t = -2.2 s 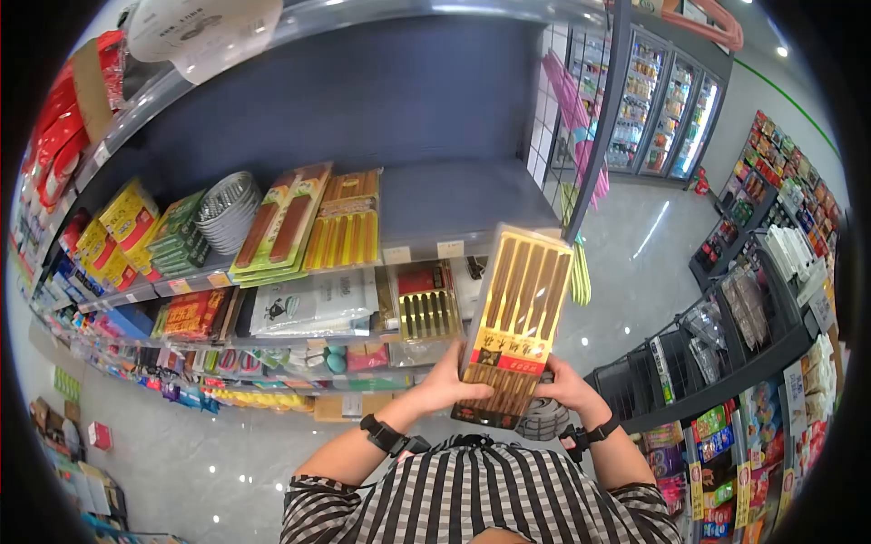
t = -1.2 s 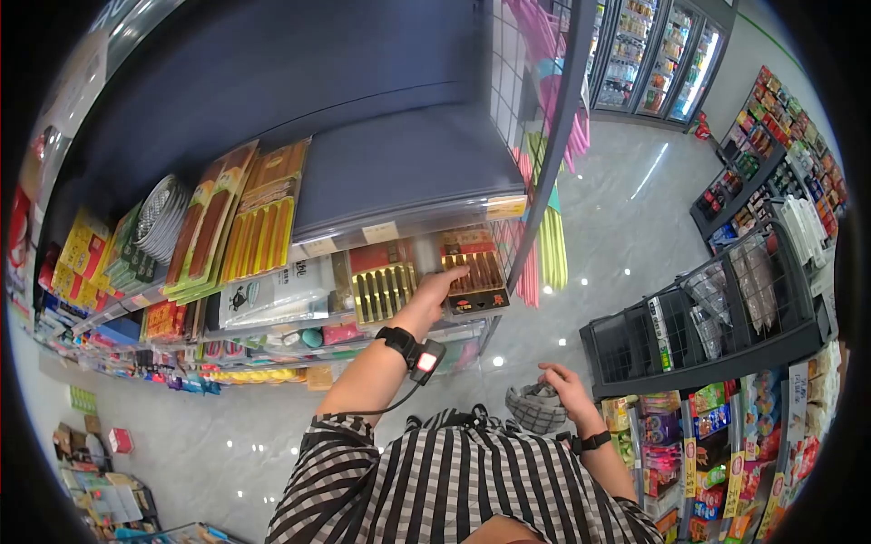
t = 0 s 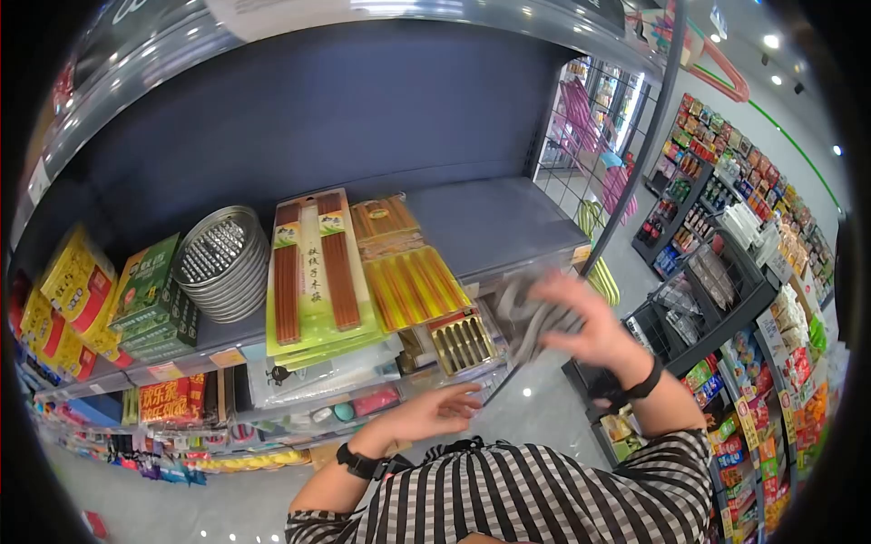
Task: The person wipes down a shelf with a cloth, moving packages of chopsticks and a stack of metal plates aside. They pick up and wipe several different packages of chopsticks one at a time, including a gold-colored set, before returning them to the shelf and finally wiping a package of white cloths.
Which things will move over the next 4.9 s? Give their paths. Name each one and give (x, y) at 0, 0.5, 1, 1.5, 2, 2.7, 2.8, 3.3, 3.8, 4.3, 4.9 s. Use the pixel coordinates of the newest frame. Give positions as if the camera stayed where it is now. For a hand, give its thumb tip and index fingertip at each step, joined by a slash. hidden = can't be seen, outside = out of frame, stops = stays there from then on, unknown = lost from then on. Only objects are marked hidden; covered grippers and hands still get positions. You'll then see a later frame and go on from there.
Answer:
gray checkered cloth: (528, 316) (422, 192) (515, 180) (485, 183) (477, 201) (409, 111) (410, 133) (465, 68) (373, 63) (528, 69) (599, 296)
left hand: (467, 424)/(479, 387) (359, 450)/(354, 439) (369, 459)/(362, 453) (370, 449)/(363, 443) (363, 445)/(355, 440) (359, 455)/(348, 448) (361, 455)/(350, 449) (341, 479)/(332, 475) (320, 463)/(309, 457) (326, 451)/(314, 442) (390, 446)/(384, 436)
right hand: (546, 339)/(537, 289) (429, 219)/(415, 192) (520, 185)/(529, 180) (492, 199)/(495, 189) (493, 219)/(480, 193) (403, 146)/(387, 136) (412, 171)/(396, 168) (462, 48)/(473, 31) (385, 14)/(370, 22) (548, 32)/(539, 28) (614, 285)/(602, 271)

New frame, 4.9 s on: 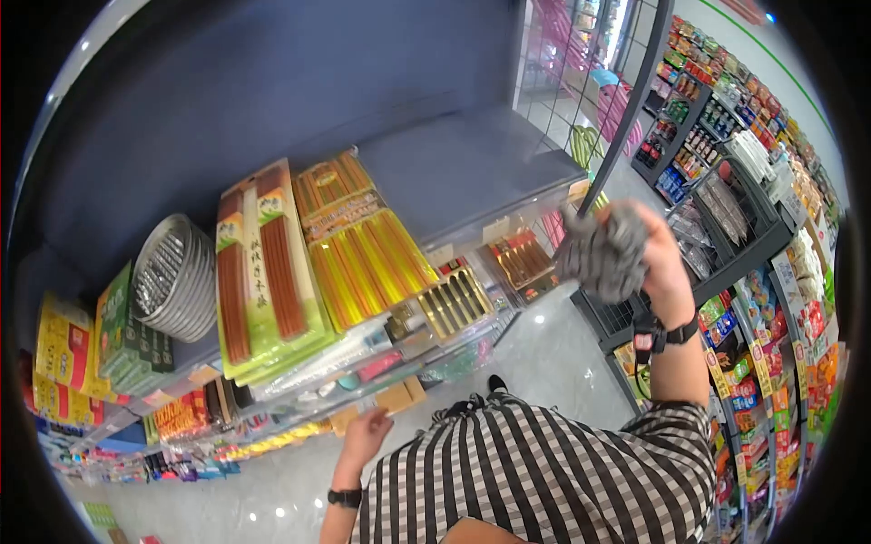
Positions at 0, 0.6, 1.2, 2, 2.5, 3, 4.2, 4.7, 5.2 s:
gray checkered cloth: (603, 252) (599, 332) (587, 357) (492, 394) (437, 398) (452, 348) (456, 335) hidden hidden
black and gold chopstick pack with red label: (452, 298) (452, 298) (444, 296) (471, 332) (448, 384) (463, 400) (444, 478) (434, 519) (458, 512)
left hand: (391, 422)/(384, 411) (446, 317)/(422, 324) (435, 323)/(427, 319) (463, 407)/(443, 378) (437, 453)/(411, 426) (445, 464)/(424, 431) (441, 522)/(417, 496) outside/(441, 537) (498, 539)/(469, 534)
right hand: (622, 238)/(605, 219) (603, 328)/(592, 318) (591, 352)/(580, 340) (508, 412)/(487, 398) (464, 417)/(439, 405) (471, 361)/(457, 341) (458, 326)/(445, 317) (387, 440)/(377, 450) (432, 470)/(416, 474)

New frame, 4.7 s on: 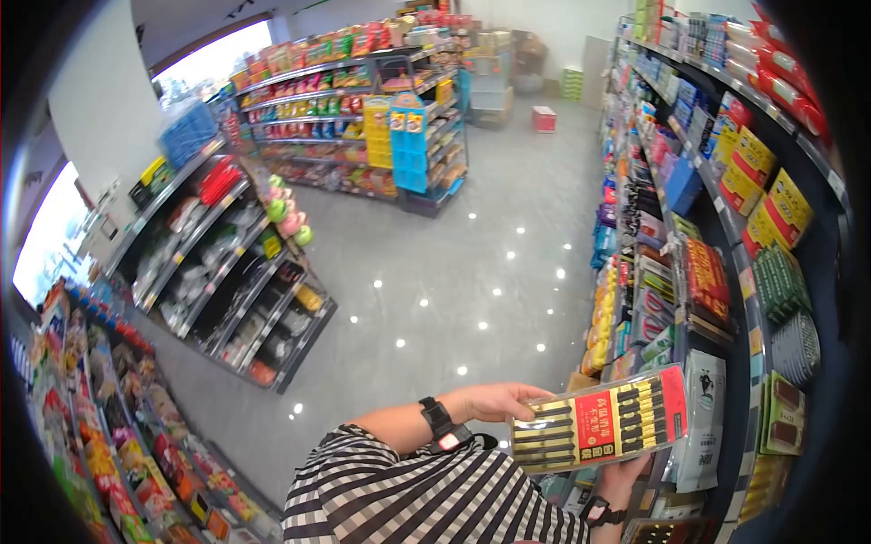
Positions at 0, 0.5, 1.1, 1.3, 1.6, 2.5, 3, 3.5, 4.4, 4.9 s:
gray checkered cloth: hidden hidden hidden hidden (522, 509) outside outside outside outside outside
black and gold chopstick pack with red label: (597, 422) (582, 439) (561, 440) (565, 440) (585, 472) hidden hidden hidden hidden hidden
left hand: (533, 419)/(558, 405) (521, 440)/(540, 424) (488, 466)/(505, 451) (489, 464)/(507, 445) (495, 490)/(517, 467) outside (729, 542)/outside outside (637, 535)/(641, 514) (659, 537)/(664, 531)
right hand: (642, 436)/(633, 421) (589, 444)/(588, 428) (584, 430)/(562, 420) (567, 444)/(545, 435) (556, 485)/(541, 467) outside outside outside outside outside

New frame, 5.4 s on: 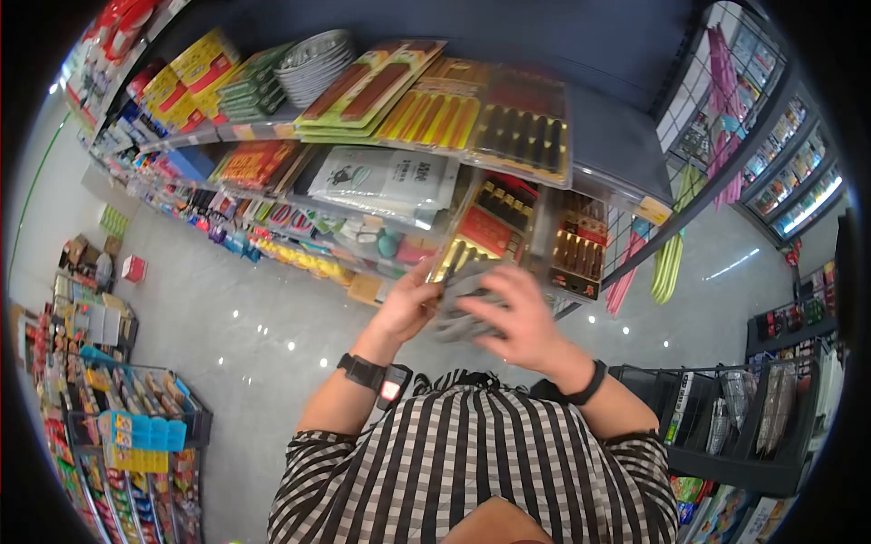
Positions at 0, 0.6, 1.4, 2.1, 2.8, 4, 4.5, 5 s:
gray checkered cloth: (467, 303) (392, 314) (504, 321) (539, 333) (540, 346) (536, 296) (494, 198) (484, 204)
black and gold chopstick pack with red label: (487, 234) (421, 294) (514, 95) (538, 110) (529, 113) stops
black and gold chopstick pack with red label: hidden (510, 221) (510, 221) (510, 221) (510, 221) (502, 216) (453, 268) (432, 299)
left hand: (440, 290)/(449, 260) (378, 353)/(385, 315) (415, 134)/(442, 107) (506, 168)/(492, 113) (484, 257)/(463, 253) (475, 223)/(479, 210) (394, 326)/(406, 276) (366, 346)/(382, 298)
right hand: (482, 334)/(468, 302) (415, 326)/(391, 305) (512, 328)/(512, 302) (538, 339)/(538, 314) (539, 350)/(541, 326) (539, 306)/(540, 271) (505, 214)/(510, 188) (486, 219)/(487, 197)

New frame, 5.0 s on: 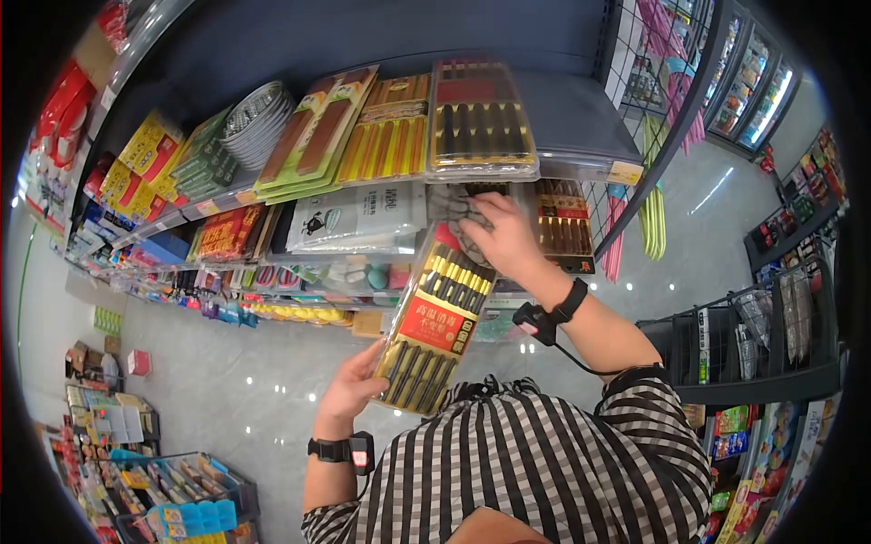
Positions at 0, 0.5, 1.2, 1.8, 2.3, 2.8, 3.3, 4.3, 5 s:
gray checkered cloth: (460, 218) (423, 232) (514, 336) (580, 346) (567, 347) (556, 347) (569, 347) (438, 332) (438, 222)
black and gold chopstick pack with red label: (435, 322) (410, 321) (306, 317) (466, 82) (480, 102) (478, 114) stops
black and gold chopstick pack with red label: hidden (494, 226) (494, 226) (494, 226) (494, 226) (494, 226) (494, 226) (449, 281) (425, 314)
left hand: (386, 386)/(388, 335) (380, 387)/(371, 342) (285, 442)/(261, 371) (414, 90)/(426, 82) (477, 144)/(442, 86) (483, 183)/(475, 142) (465, 248)/(465, 256) (432, 354)/(433, 326) (408, 391)/(409, 364)
right hand: (465, 232)/(460, 209) (439, 257)/(428, 240) (527, 340)/(515, 326) (582, 351)/(580, 334) (570, 352)/(568, 334) (562, 350)/(559, 331) (575, 351)/(573, 334) (466, 341)/(438, 325) (453, 238)/(443, 215)

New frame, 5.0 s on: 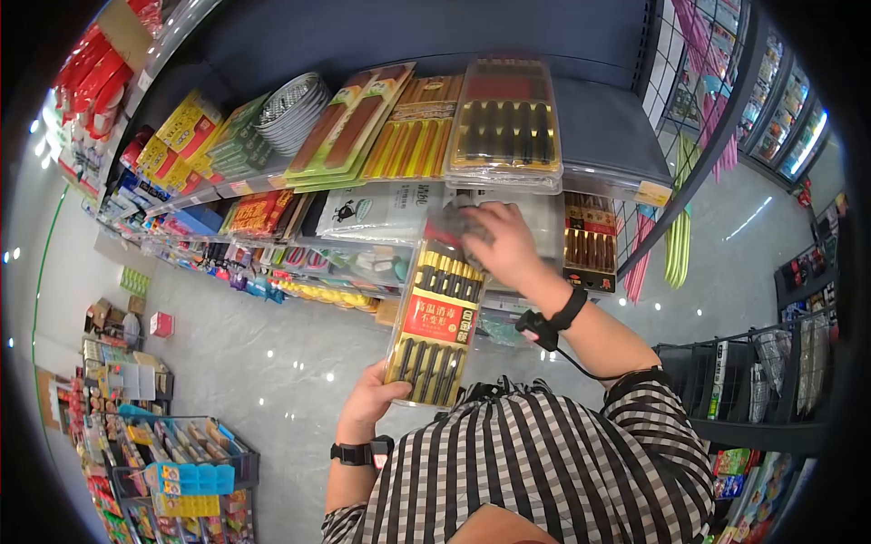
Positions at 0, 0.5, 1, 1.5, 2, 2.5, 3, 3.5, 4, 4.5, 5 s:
gray checkered cloth: (459, 224) (453, 254) (464, 372) (529, 353) (578, 364) (579, 365) (568, 365) (587, 372) (598, 377) (585, 362) (619, 360)
brown and gold chopstick pack: (589, 239) (589, 239) (589, 239) (589, 239) (589, 239) (589, 239) (589, 239) (589, 239) (587, 244) (580, 243) (550, 249)
black and gold chopstick pack with red label: (437, 313) (445, 293) (418, 296) (315, 261) (493, 94) (486, 100) (508, 99) (497, 102) stops
left hand: (411, 385)/(417, 359) (419, 360)/(424, 336) (405, 340)/(409, 328) (284, 387)/(286, 317) (442, 104)/(448, 90) (450, 111)/(419, 87) (513, 196)/(524, 119) (572, 269)/(545, 268) (566, 270)/(556, 272) (558, 248)/(557, 253) (514, 278)/(518, 256)
right hand: (472, 242)/(464, 218) (480, 273)/(465, 246) (490, 381)/(463, 372) (546, 362)/(534, 345) (584, 371)/(581, 354) (585, 371)/(584, 353) (577, 375)/(573, 358) (596, 384)/(594, 365) (605, 388)/(605, 369) (591, 371)/(591, 352) (622, 371)/(625, 344)

